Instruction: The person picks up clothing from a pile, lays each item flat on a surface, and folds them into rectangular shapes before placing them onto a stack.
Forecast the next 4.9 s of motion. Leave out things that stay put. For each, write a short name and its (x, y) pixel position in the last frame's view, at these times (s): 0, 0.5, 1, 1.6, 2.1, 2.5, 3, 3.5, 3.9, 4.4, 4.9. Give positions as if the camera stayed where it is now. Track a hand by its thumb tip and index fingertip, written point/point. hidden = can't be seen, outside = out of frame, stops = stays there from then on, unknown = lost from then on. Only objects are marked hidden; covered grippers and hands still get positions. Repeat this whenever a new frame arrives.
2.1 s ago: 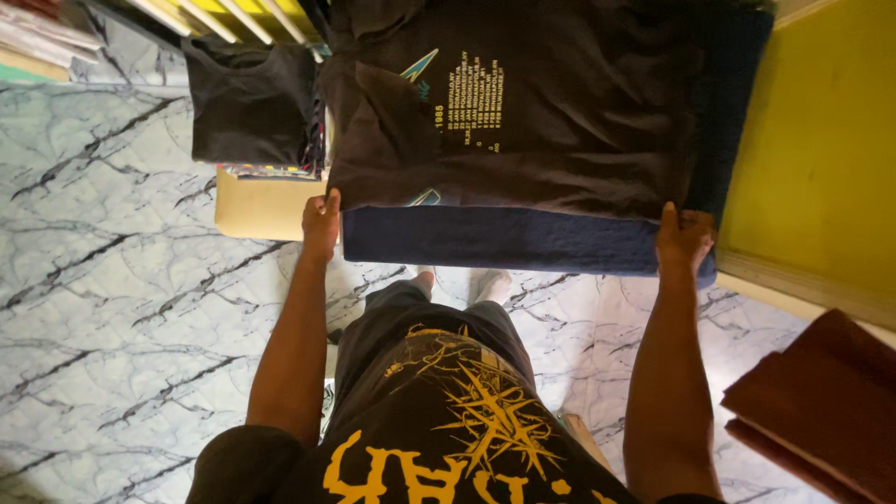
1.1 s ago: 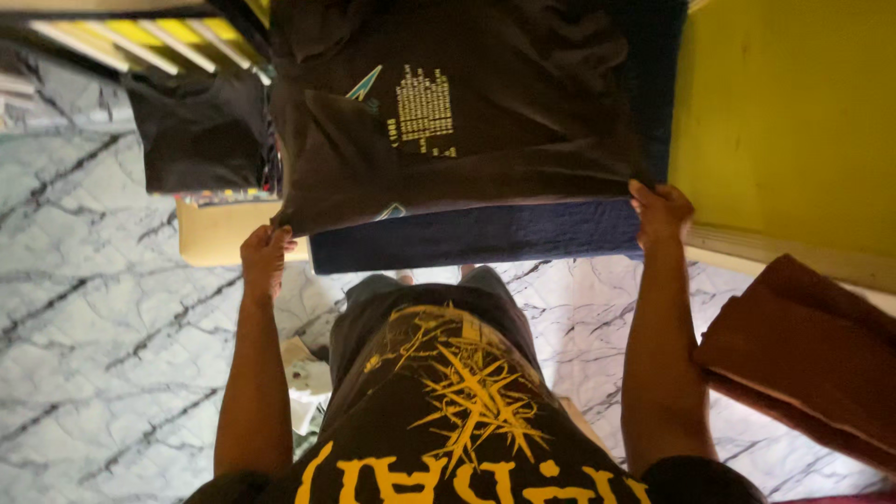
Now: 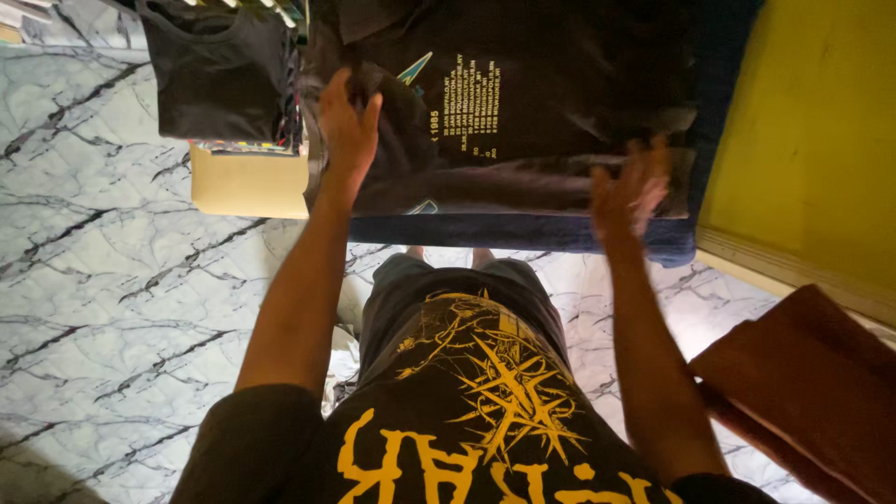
left hand: (378, 98)/(347, 72) (415, 206)/(360, 182) (413, 209)/(342, 185) (405, 209)/(335, 186) (370, 184)/(335, 154) (372, 186)/(326, 149) (374, 169)/(327, 126) (380, 84)/(365, 68) (351, 156)/(345, 150) (342, 198)/(338, 172) (349, 151)/(339, 158)
right hand: (590, 179)/(621, 144) (493, 230)/(515, 187) (613, 210)/(645, 180) (601, 187)/(651, 163) (510, 151)/(525, 124) (401, 124)/(408, 92) (409, 115)/(428, 84) (427, 119)/(431, 103) (429, 145)/(425, 137) (427, 185)/(438, 176) (432, 155)/(445, 160)

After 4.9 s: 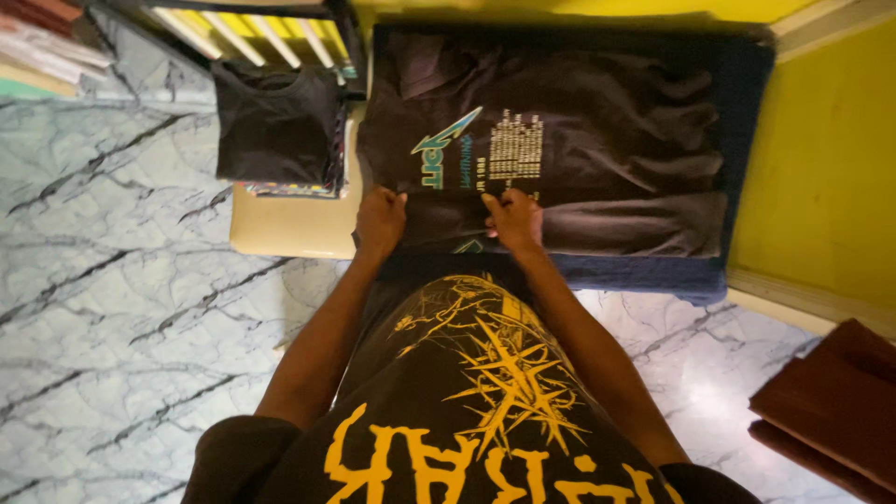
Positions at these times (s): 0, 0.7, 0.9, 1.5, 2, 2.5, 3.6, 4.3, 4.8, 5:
dark brown band T-shirt with teal print: (539, 148) (530, 153) (517, 152) (526, 158) (521, 162) (528, 156) (530, 150) (541, 153) stops
left hand: (404, 195)/(392, 201) (450, 210)/(422, 209) (461, 182)/(437, 182) (554, 69)/(559, 34) (536, 67)/(531, 46) (537, 56)/(536, 44) (581, 44)/(595, 13) (456, 56)/(450, 38) (451, 53)/(449, 37) (445, 34)/(443, 16)
right hand: (483, 198)/(493, 203) (702, 111)/(717, 105) (732, 74)/(711, 100) (709, 65)/(706, 87) (733, 64)/(738, 75) (747, 40)/(740, 64) (736, 36)/(774, 18) (722, 57)/(739, 44) (734, 69)/(731, 59) (747, 80)/(745, 66)

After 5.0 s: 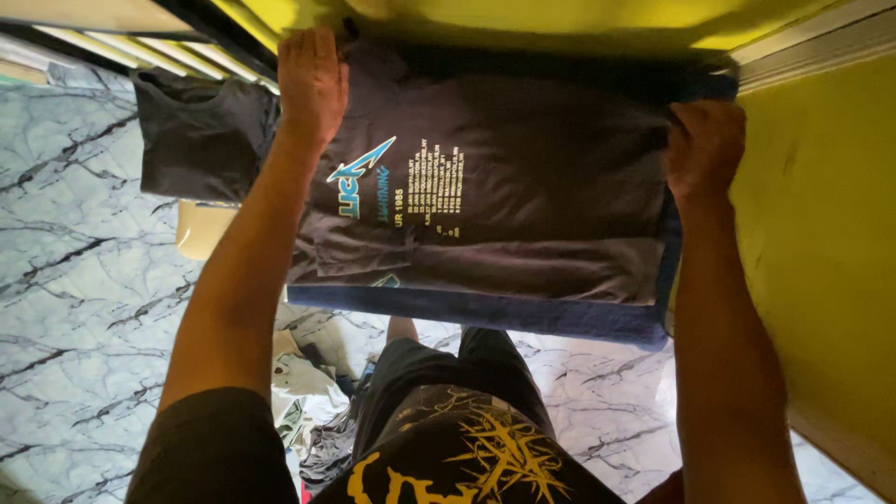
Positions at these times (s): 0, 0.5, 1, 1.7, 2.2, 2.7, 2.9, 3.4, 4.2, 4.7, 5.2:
dark brown band T-shirt with teal print: (473, 186) (460, 204) (462, 202) (462, 223) (461, 228) (454, 225) (449, 224) (445, 228) (432, 240) (448, 232) (456, 232)
left hand: (339, 65)/(333, 46) (325, 168)/(323, 143) (317, 82)/(313, 71) (318, 274)/(319, 257) (321, 287)/(316, 268) (310, 289)/(308, 278) (304, 302)/(306, 290) (242, 248)/(244, 239) (281, 278)/(281, 268) (299, 275)/(298, 264) (307, 222)/(298, 211)
right hand: (677, 129)/(674, 115) (653, 200)/(653, 192) (667, 180)/(663, 172) (651, 242)/(659, 232) (472, 259)/(480, 247) (369, 257)/(376, 259) (361, 257)/(378, 254) (358, 274)/(379, 245) (359, 284)/(349, 271) (368, 263)/(369, 249) (374, 225)/(395, 213)

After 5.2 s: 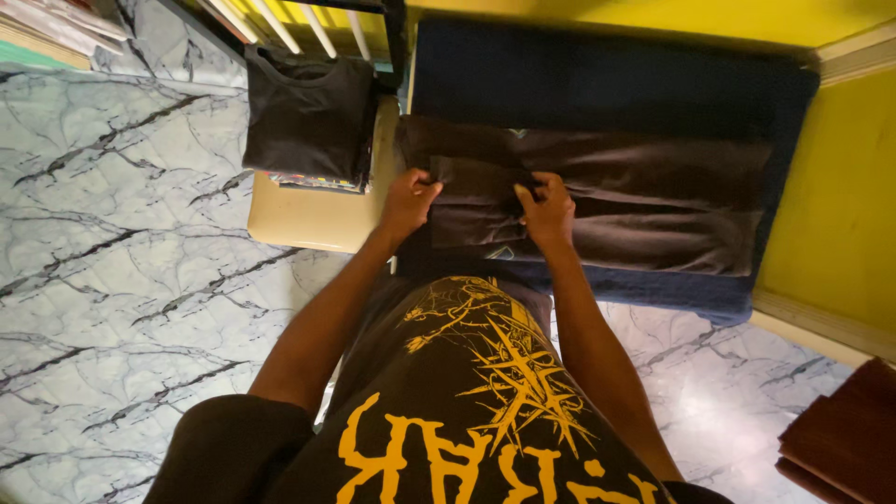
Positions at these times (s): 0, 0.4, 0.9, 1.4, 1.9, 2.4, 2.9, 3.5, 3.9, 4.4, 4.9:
dark brown band T-shirt with teal print: (577, 199) (576, 193) (577, 195) (572, 196) (572, 196) (583, 199) (598, 195) (598, 195) (598, 195) (587, 196) (599, 201)
left hand: (441, 186)/(427, 177) (418, 139)/(404, 124) (417, 122)/(410, 111) (474, 193)/(452, 146) (521, 207)/(521, 165) (558, 192)/(564, 183) (582, 209)/(584, 175) (583, 205)/(592, 164) (584, 206)/(591, 165) (581, 207)/(585, 163) (595, 250)/(603, 214)
right hand: (516, 186)/(532, 176) (521, 169)/(541, 154) (558, 132)/(572, 123) (590, 180)/(638, 162) (694, 211)/(731, 179) (759, 202)/(772, 188) (672, 189)/(708, 151) (667, 175)/(713, 137) (725, 171)/(776, 144) (748, 200)/(785, 206) (760, 185)/(803, 174)

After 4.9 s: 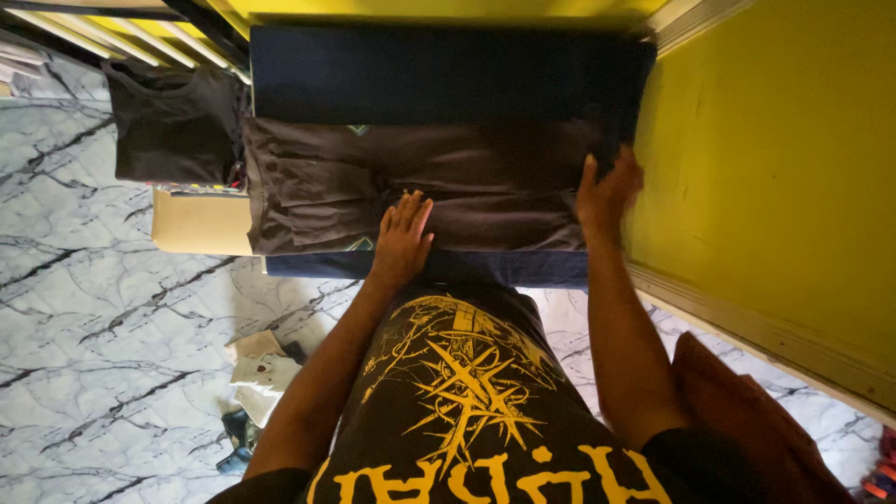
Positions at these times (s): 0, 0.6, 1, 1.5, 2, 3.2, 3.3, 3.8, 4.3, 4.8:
dark brown band T-shirt with teal print: (423, 188) (429, 184) (426, 185) (425, 188) (425, 188) (430, 186) (432, 185) (419, 186) (416, 188) (384, 187)
left hand: (430, 236)/(426, 200) (419, 231)/(414, 198) (426, 240)/(424, 213) (427, 265)/(430, 243) (405, 267)/(411, 248) (427, 206)/(420, 190) (428, 209)/(422, 187) (425, 220)/(432, 200) (475, 175)/(477, 165) (461, 175)/(460, 180)
right hand: (587, 162)/(625, 147) (598, 119)/(609, 114) (587, 162)/(618, 165) (576, 182)/(605, 182) (579, 180)/(601, 187) (592, 183)/(615, 175) (595, 172)/(618, 180) (577, 178)/(599, 183) (568, 159)/(575, 153) (469, 219)/(470, 196)

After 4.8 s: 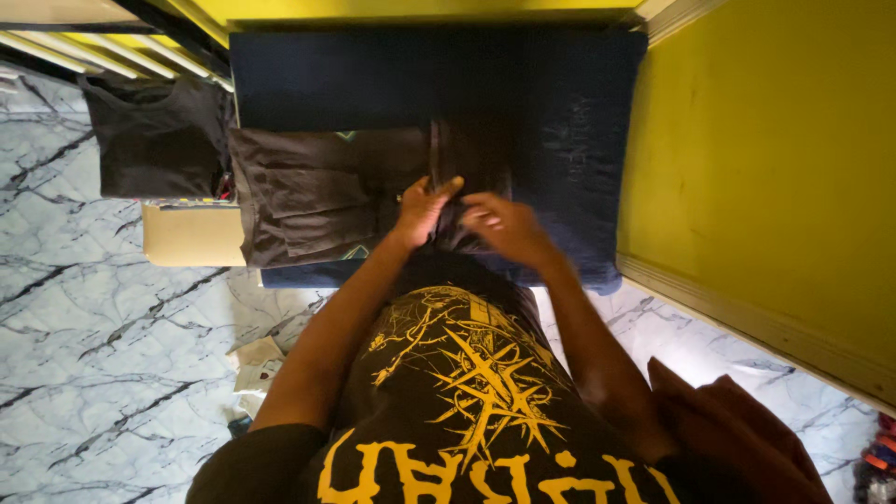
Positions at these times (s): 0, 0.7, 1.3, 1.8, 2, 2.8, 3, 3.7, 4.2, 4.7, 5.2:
dark brown band T-shirt with teal print: (378, 193) (364, 193) (354, 197) (284, 200) (279, 197) (274, 195) (251, 193) (357, 180) (365, 184) stops
left hand: (457, 179)/(456, 183) (412, 189)/(396, 175) (433, 206)/(419, 185) (272, 183)/(259, 169) (233, 192)/(232, 178) (251, 206)/(265, 204) (190, 168)/(258, 185) (316, 211)/(289, 202) (316, 243)/(321, 249) (316, 250)/(329, 261) (320, 254)/(324, 257)
right hand: (467, 224)/(467, 200) (486, 206)/(508, 191) (452, 206)/(471, 189) (327, 266)/(323, 223) (334, 252)/(334, 219) (304, 211)/(306, 186) (275, 228)/(270, 190) (405, 253)/(412, 219) (431, 223)/(434, 221) (447, 234)/(442, 220) (444, 233)/(445, 233)

